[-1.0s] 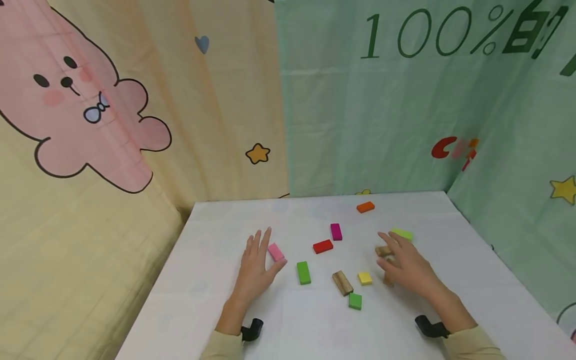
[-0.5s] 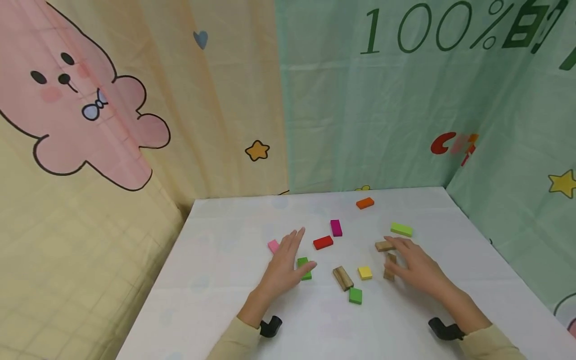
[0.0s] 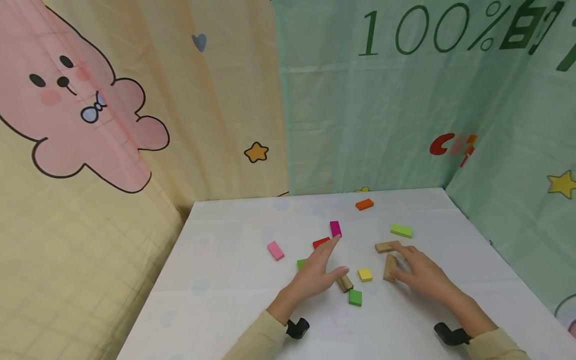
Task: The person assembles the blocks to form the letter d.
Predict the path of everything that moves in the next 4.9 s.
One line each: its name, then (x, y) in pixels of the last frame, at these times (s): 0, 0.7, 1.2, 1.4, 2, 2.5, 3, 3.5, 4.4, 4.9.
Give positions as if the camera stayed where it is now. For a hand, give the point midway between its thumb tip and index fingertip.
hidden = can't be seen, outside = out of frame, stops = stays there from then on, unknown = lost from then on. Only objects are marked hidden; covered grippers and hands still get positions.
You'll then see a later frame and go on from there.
plain wooden rectangular block: (390, 267) (389, 267) (388, 265) (388, 265) (386, 264) (385, 265) (382, 265) (379, 266) (375, 263) (372, 262)
left hand: (343, 254) (369, 258) (379, 265) (381, 264) (385, 264) (384, 264) (381, 264) (376, 265) (373, 267) (369, 265)
right hand: (389, 261) (389, 268) (388, 267) (387, 266) (385, 266) (385, 266) (382, 264) (378, 264) (375, 263) (373, 261)

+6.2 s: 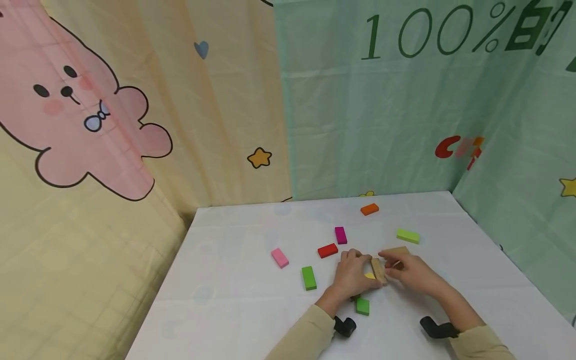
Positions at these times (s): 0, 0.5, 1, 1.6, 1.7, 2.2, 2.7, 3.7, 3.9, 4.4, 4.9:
plain wooden rectangular block: (395, 252) (395, 252) (395, 252) (394, 254) (394, 253) (395, 254) (395, 256) (392, 257) (392, 256) (390, 252) (383, 241)
left hand: (376, 272) (378, 271) (378, 272) (378, 272) (378, 272) (378, 272) (378, 272) (377, 272) (377, 272) (377, 270) (374, 260)
right hand: (381, 264) (391, 250) (395, 247) (397, 250) (397, 251) (397, 255) (398, 257) (392, 256) (390, 255) (389, 248) (382, 238)

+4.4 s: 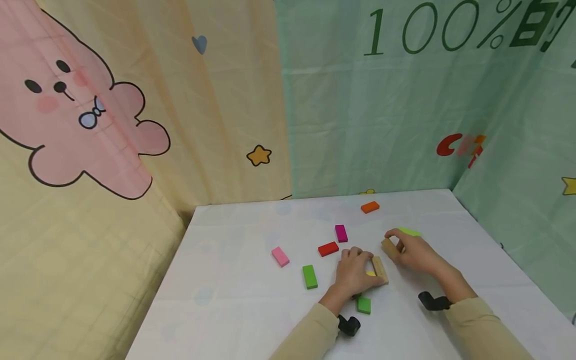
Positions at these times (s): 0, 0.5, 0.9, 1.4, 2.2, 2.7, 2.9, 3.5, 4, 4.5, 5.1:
plain wooden rectangular block: (392, 251) (385, 240) (379, 239) (374, 242) stops
left hand: (379, 270) (375, 259) (374, 260) (374, 259) (373, 258) (375, 259) (376, 260) stops
right hand: (390, 247) (383, 237) (377, 237) (372, 240) (370, 243) (370, 245) (370, 245) (370, 245) (370, 245) (376, 240) (391, 231)

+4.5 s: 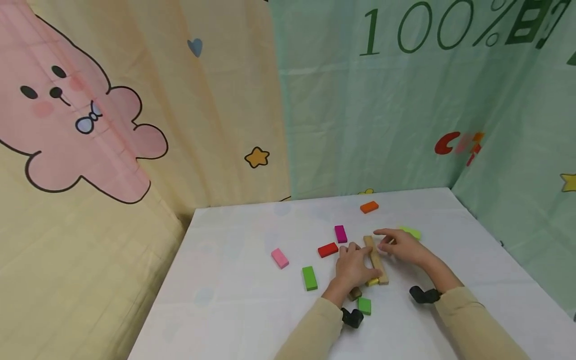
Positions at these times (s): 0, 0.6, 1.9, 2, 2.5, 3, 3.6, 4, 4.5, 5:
lime green block: (411, 233) hidden (407, 234) (407, 234) (407, 234) (408, 235) (407, 237) (406, 238) (401, 234) (395, 232)
left hand: (377, 261) (379, 261) (385, 270) stops
right hand: (375, 240) (390, 230) (407, 228) (406, 230) (405, 232) (406, 233) (405, 233) (403, 231) (398, 228) (393, 227)

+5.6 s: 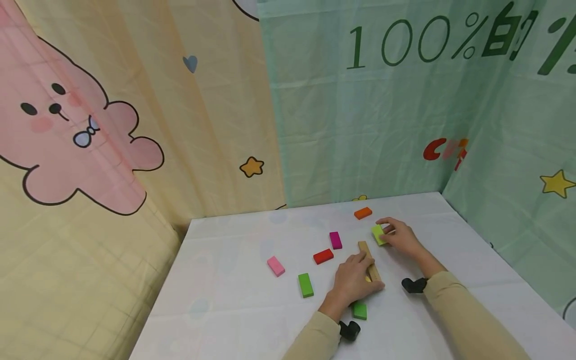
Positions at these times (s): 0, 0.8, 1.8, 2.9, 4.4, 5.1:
lime green block: (379, 235) (368, 230) (361, 232) stops
right hand: (378, 230) (368, 226) (360, 229) (359, 234) (360, 236) (362, 230)

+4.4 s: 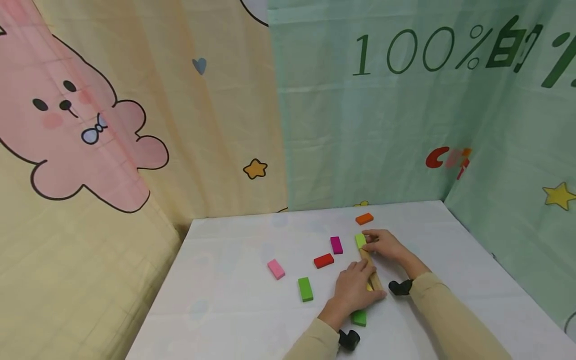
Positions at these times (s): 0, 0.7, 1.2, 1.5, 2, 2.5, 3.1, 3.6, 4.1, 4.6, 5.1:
right hand: (362, 241) (363, 235) (366, 219) (365, 218) (366, 216) (365, 219) (365, 219) (366, 218) (367, 215) (365, 214) (360, 217)

